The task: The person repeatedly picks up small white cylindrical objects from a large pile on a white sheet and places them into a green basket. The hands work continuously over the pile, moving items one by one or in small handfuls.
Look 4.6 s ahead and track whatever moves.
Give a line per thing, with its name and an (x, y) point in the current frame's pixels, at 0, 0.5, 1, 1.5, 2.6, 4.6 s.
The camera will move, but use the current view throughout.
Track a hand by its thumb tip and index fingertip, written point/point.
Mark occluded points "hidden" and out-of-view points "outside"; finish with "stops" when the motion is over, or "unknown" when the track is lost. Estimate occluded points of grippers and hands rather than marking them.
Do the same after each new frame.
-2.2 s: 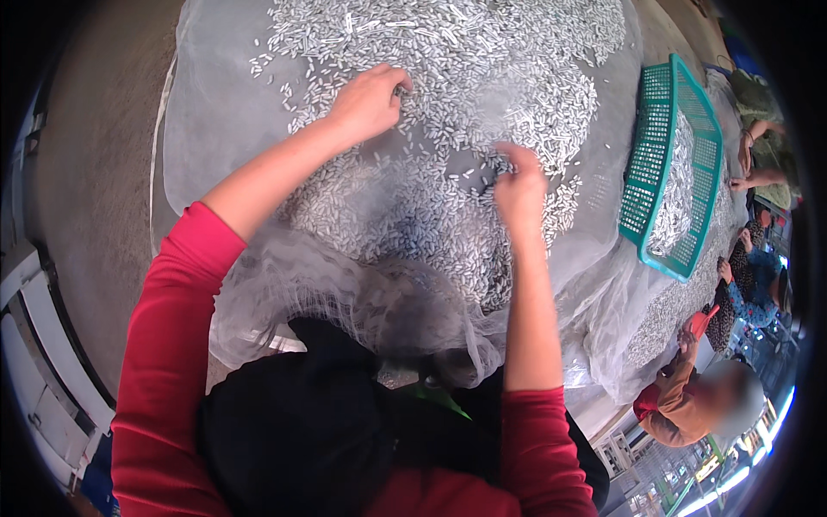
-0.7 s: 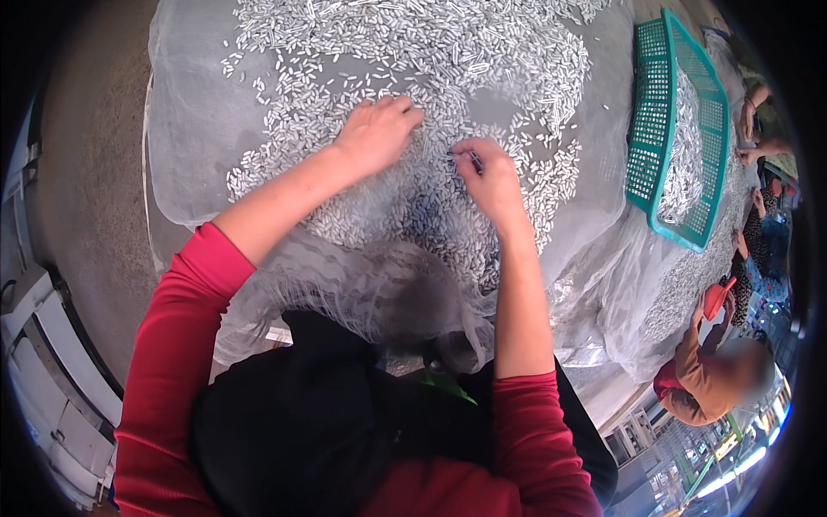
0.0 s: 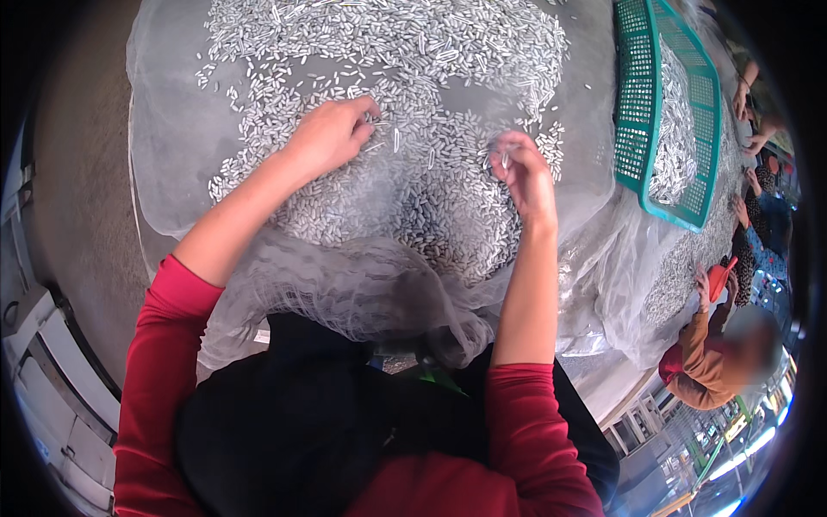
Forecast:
bunch of small white cylinders: (504, 159) (522, 165) (528, 154) (526, 163) (488, 145) (473, 112)
right hand: (504, 145)/(500, 133) (513, 143)/(514, 144) (518, 149)/(519, 138) (520, 153)/(524, 143) (472, 149)/(475, 142) (471, 87)/(467, 84)

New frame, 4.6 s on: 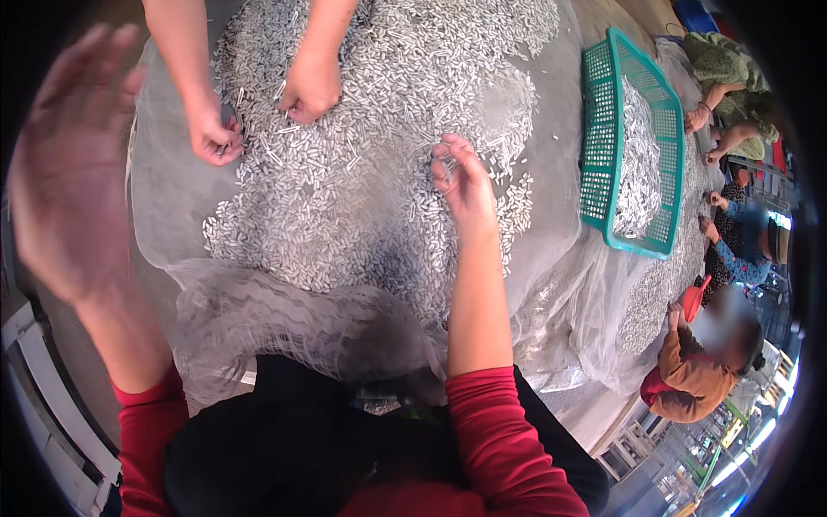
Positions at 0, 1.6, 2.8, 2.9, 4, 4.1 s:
bunch of small white cylinders: (451, 168) (469, 180) hidden hidden (400, 158) (403, 158)
right hand: (449, 145)/(446, 142) (470, 151)/(455, 155) (423, 211)/(425, 213) (424, 209)/(426, 212) (377, 152)/(388, 148) (381, 151)/(387, 151)

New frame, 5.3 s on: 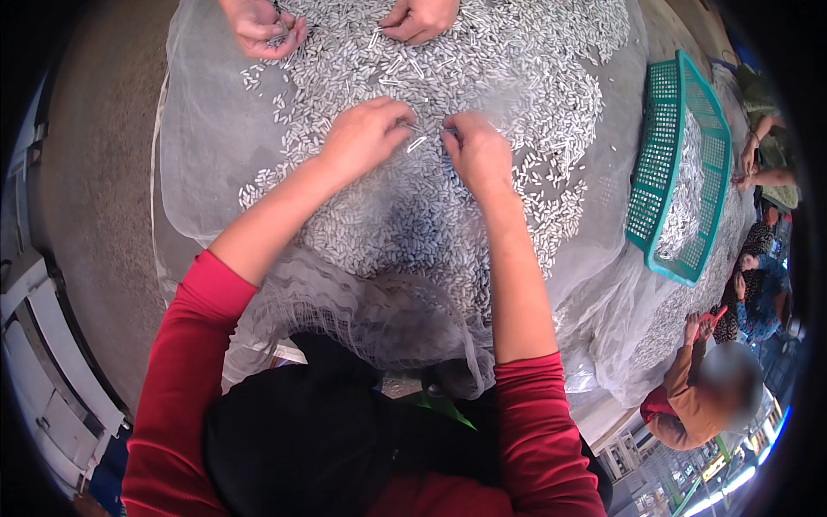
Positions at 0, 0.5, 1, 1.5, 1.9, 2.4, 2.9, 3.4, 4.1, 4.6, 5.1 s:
bunch of small white cylinders: hidden hidden (450, 158) (451, 167) (438, 176) (423, 186) (584, 209) (682, 194) hidden hidden hidden
few small white cylinders: hidden (352, 128) (344, 140) (335, 154) (368, 158) (409, 165) hidden hidden hidden hidden hidden
left hand: (407, 131)/(407, 118) (359, 104)/(371, 106) (366, 146)/(371, 137) (336, 139)/(351, 138) (371, 149)/(370, 141) (394, 173)/(394, 167) (407, 158)/(409, 150) (420, 181)/(431, 164) (386, 148)/(402, 142) (383, 148)/(398, 142) (426, 149)/(426, 143)
right hand: (447, 136)/(451, 128) (449, 146)/(444, 137) (428, 154)/(432, 144) (439, 159)/(437, 158) (399, 162)/(400, 159) (429, 158)/(412, 159) (616, 183)/(606, 180) (662, 188)/(674, 176) (524, 129)/(528, 129) (492, 142)/(497, 125) (493, 150)/(496, 145)

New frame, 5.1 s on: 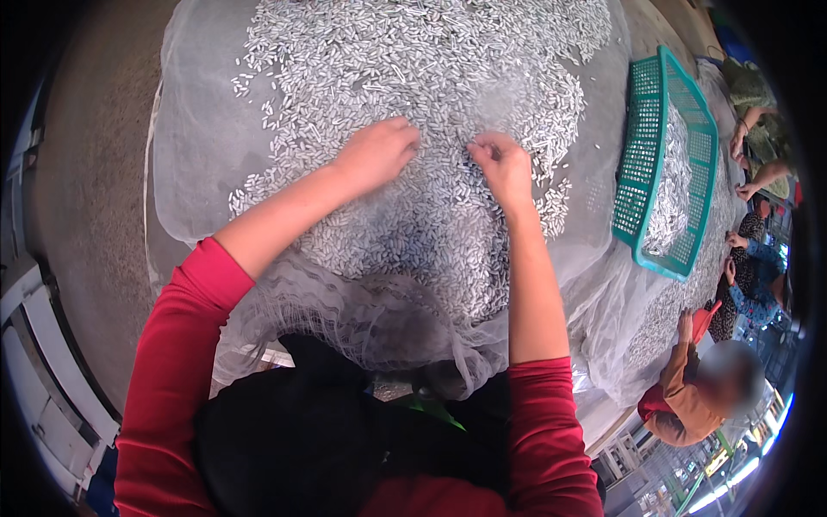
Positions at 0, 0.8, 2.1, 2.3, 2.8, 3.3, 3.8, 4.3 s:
few small white cylinders: (367, 130) (367, 109) (385, 70) (388, 64) (283, 118) (298, 132) (287, 120) (276, 108)
bunch of small white cylinders: hidden hidden hidden hidden hidden (418, 104) (414, 102) (388, 151)
left hand: (409, 152)/(410, 146) (378, 88)/(389, 90) (433, 66)/(430, 61) (394, 55)/(390, 63) (309, 117)/(301, 123) (308, 109)/(312, 114) (346, 93)/(338, 92) (285, 97)/(288, 97)
right hand: (476, 151)/(479, 147) (452, 101)/(452, 88) (474, 103)/(480, 95) (477, 108)/(479, 101) (347, 126)/(344, 115) (398, 87)/(395, 87) (401, 79)/(398, 83) (373, 131)/(361, 131)

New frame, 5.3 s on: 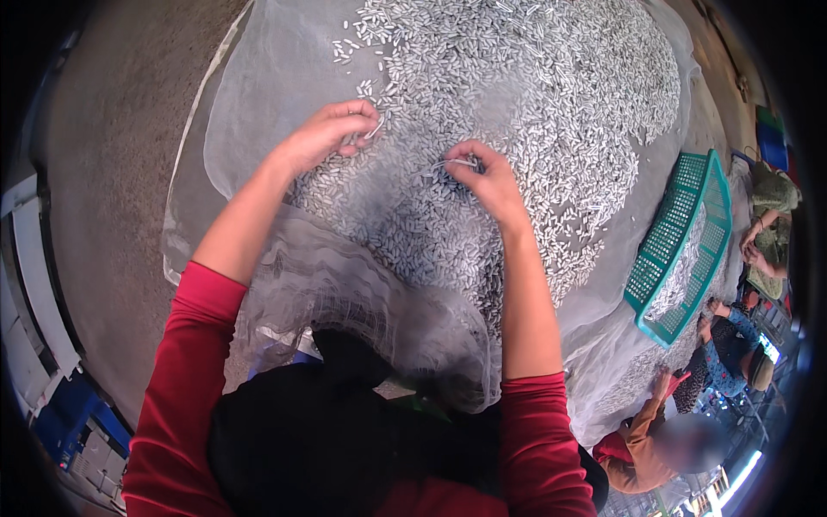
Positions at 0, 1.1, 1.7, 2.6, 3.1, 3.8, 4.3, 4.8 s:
few small white cylinders: (370, 131) (536, 237) hidden hidden hidden hidden hidden hidden
bunch of small white cylinders: (465, 163) (506, 233) hidden hidden hidden hidden hidden hidden
bunch of small white cylinders: hidden hidden hidden (528, 201) hidden hidden hidden (505, 177)
left hand: (373, 125)/(378, 127) (525, 239)/(526, 229) (719, 291)/(724, 271) (485, 160)/(496, 152) (438, 113)/(442, 109) (415, 124)/(422, 114) (420, 128)/(414, 119) (420, 121)/(427, 117)
right hand: (452, 163)/(453, 152) (529, 203)/(514, 198) (692, 304)/(701, 301) (515, 195)/(524, 185) (446, 162)/(450, 140) (471, 144)/(471, 138) (489, 159)/(489, 149) (513, 165)/(509, 160)

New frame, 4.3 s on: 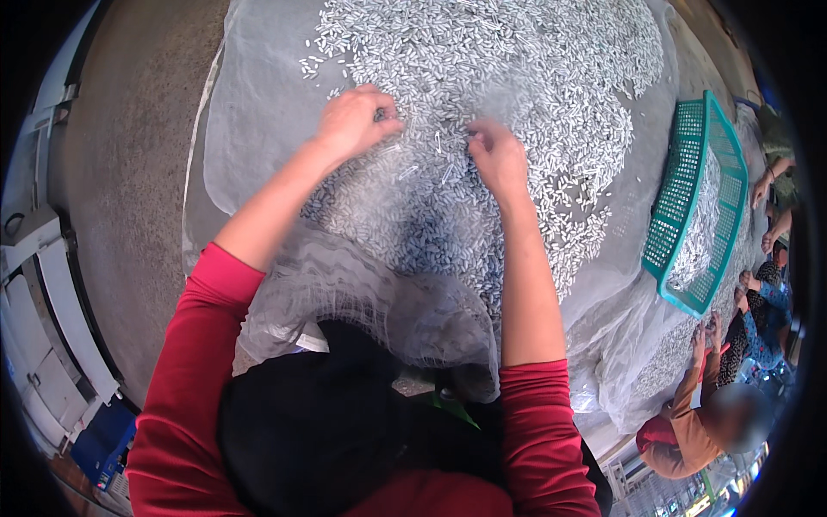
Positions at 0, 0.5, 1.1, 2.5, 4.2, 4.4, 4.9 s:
bunch of small white cylinders: hidden (485, 154) (463, 168) (478, 156) hidden hidden (566, 201)
few small white cylinders: hidden (393, 113) hidden (391, 119) (402, 173) (414, 171) (459, 165)
left hand: (393, 123)/(387, 116) (391, 116)/(399, 112) (400, 125)/(396, 117) (393, 116)/(395, 113) (422, 181)/(424, 177) (433, 176)/(439, 182) (501, 197)/(504, 192)
right hand: (469, 141)/(468, 131) (490, 141)/(485, 137) (463, 151)/(461, 154) (472, 151)/(469, 141) (527, 150)/(534, 155) (519, 150)/(531, 159) (578, 187)/(571, 184)

